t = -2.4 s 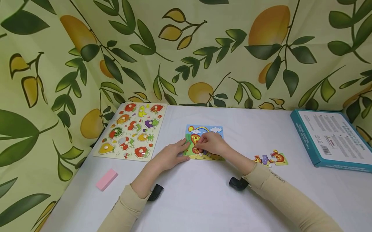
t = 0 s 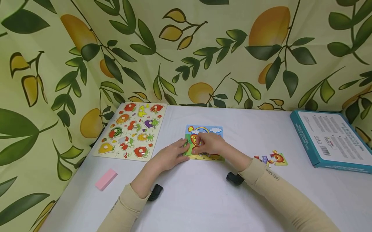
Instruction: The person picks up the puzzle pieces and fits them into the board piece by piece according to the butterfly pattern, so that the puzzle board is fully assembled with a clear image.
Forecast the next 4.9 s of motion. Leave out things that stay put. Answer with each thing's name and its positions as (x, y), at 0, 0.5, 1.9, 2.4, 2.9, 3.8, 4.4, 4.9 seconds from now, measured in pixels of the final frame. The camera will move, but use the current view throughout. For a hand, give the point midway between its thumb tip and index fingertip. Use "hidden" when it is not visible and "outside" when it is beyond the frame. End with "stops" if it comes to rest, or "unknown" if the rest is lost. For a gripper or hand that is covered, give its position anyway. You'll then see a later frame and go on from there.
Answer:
purple butterfly body puzzle piece: (263, 160) (263, 160) (263, 160) (262, 162) (243, 151) (203, 149) stops
right hand: (197, 150) (198, 151) (218, 141) (268, 163) (248, 155) (209, 148) stops

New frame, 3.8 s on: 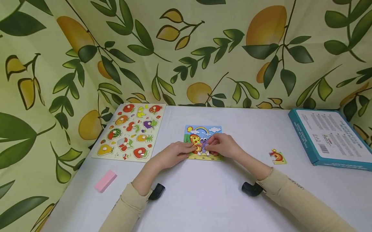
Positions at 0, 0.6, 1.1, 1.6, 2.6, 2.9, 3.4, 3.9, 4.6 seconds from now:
red butterfly wing puzzle piece: (278, 157) (278, 157) (278, 157) (278, 157) (277, 157) (277, 156) (268, 155) (217, 149) (215, 150)
left hand: (195, 153) (194, 156) (194, 156) (196, 155) (204, 158) (204, 158) (204, 158) (204, 158) (207, 161)
right hand: (209, 148) (208, 150) (208, 149) (209, 151) (251, 149) (279, 157) (272, 154) (226, 147) (220, 149)

